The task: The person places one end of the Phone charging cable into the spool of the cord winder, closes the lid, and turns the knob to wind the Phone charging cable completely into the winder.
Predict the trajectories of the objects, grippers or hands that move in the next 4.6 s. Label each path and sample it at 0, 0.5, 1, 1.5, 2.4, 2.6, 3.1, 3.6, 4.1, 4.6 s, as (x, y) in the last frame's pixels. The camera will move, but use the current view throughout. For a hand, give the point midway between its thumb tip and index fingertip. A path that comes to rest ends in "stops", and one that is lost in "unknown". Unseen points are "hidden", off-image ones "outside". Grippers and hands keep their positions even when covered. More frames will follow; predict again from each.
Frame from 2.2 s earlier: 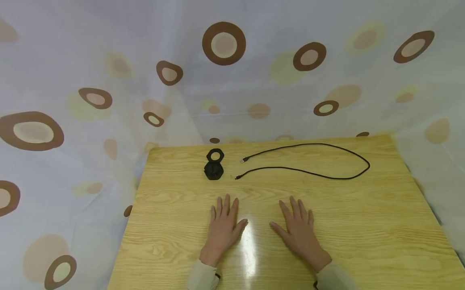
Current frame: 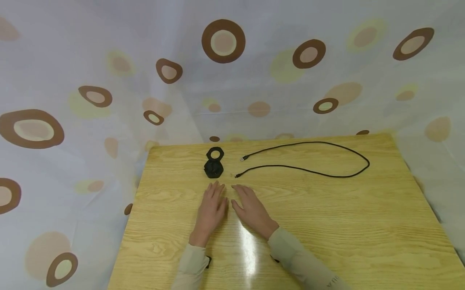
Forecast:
black hexagonal cord winder: (214, 165) (214, 165) (214, 165) (214, 165) (216, 166) (215, 165) (215, 167) (216, 172) (218, 176) (218, 181)
left hand: (231, 190) (228, 188) (223, 184) (221, 177) (217, 169) (216, 169) (216, 170) (217, 175) (219, 181) (217, 185)
right hand: (238, 191) (232, 188) (228, 183) (229, 177) (226, 170) (226, 169) (226, 171) (226, 174) (225, 176) (225, 181)

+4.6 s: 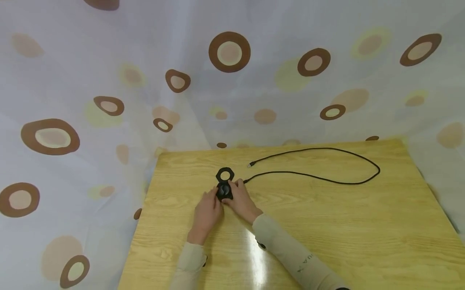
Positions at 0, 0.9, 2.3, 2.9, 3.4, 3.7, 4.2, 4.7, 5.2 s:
black hexagonal cord winder: (225, 187) (228, 192) (244, 207) (256, 209) (261, 208) stops
left hand: (224, 190) (229, 194) (244, 210) (256, 211) (261, 210) stops
right hand: (231, 187) (234, 193) (250, 210) (262, 211) (267, 210) stops

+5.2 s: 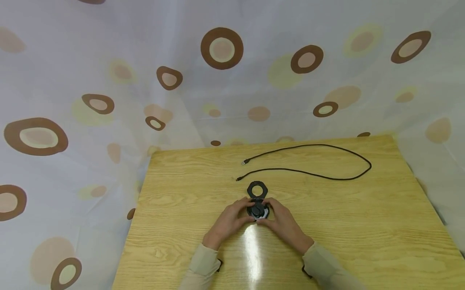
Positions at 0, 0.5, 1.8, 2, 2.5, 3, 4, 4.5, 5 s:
left hand: (259, 208) (259, 206) (260, 207) (260, 208) (260, 207) (260, 207) (259, 207) (258, 202) (252, 196)
right hand: (263, 209) (262, 208) (263, 208) (263, 208) (263, 208) (263, 208) (264, 205) (267, 198) (269, 194)

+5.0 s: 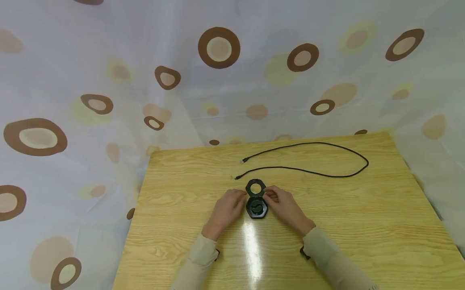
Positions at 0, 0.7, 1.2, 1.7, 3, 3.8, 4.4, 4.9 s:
left hand: (251, 194) (246, 183) (247, 176) (247, 174) (248, 176) (248, 176) (253, 179) (255, 183)
right hand: (267, 192) (266, 187) (265, 180) (263, 177) (262, 172) (263, 174) (266, 176) (268, 182)

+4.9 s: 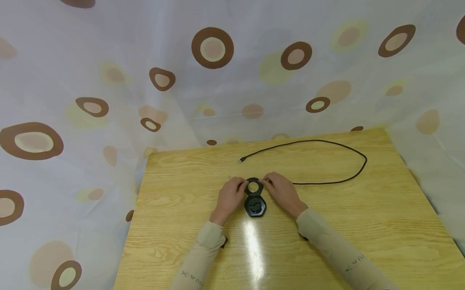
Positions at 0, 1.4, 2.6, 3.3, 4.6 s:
black phone charging cable: (366, 160) (363, 160) (358, 163) stops
left hand: (252, 182) (254, 192) (252, 200) stops
right hand: (265, 181) (267, 197) (271, 198) (267, 199) (268, 202)

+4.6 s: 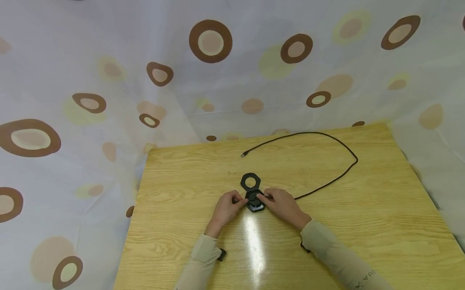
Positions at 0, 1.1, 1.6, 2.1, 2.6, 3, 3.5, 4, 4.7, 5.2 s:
left hand: (251, 199) (260, 194) stops

